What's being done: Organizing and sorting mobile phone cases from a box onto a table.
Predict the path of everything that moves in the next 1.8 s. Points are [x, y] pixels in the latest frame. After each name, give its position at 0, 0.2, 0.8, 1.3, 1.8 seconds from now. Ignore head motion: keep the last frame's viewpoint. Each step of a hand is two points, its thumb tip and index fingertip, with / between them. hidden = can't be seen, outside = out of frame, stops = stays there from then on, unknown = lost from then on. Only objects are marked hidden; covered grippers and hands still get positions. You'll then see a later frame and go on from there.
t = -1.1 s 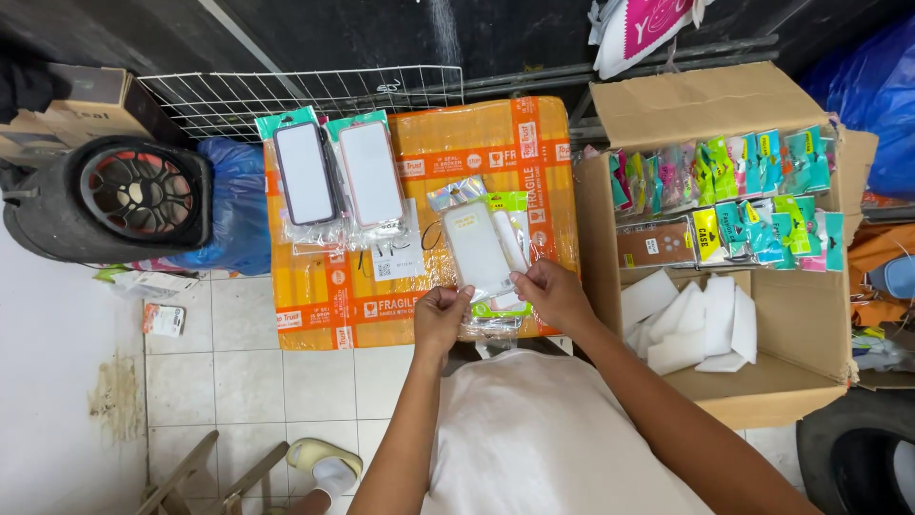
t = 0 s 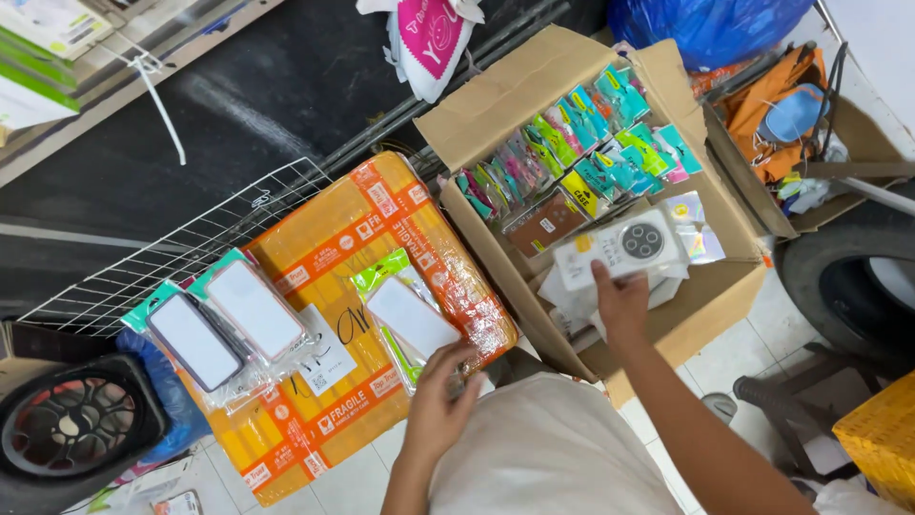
packaged whitish phone case with round camera ring: [629, 248] [581, 225] [535, 215] stops
white foam insert: [563, 292] [563, 292] [563, 292] [560, 265] [386, 323]
left hand: [483, 376]/[475, 350] [436, 410]/[429, 393] [400, 412]/[396, 399] [397, 409]/[398, 398] [401, 366]/[372, 346]
right hand: [592, 264]/[601, 262] [567, 243]/[573, 245] [533, 273]/[576, 260] [559, 281]/[587, 267] [417, 330]/[414, 302]

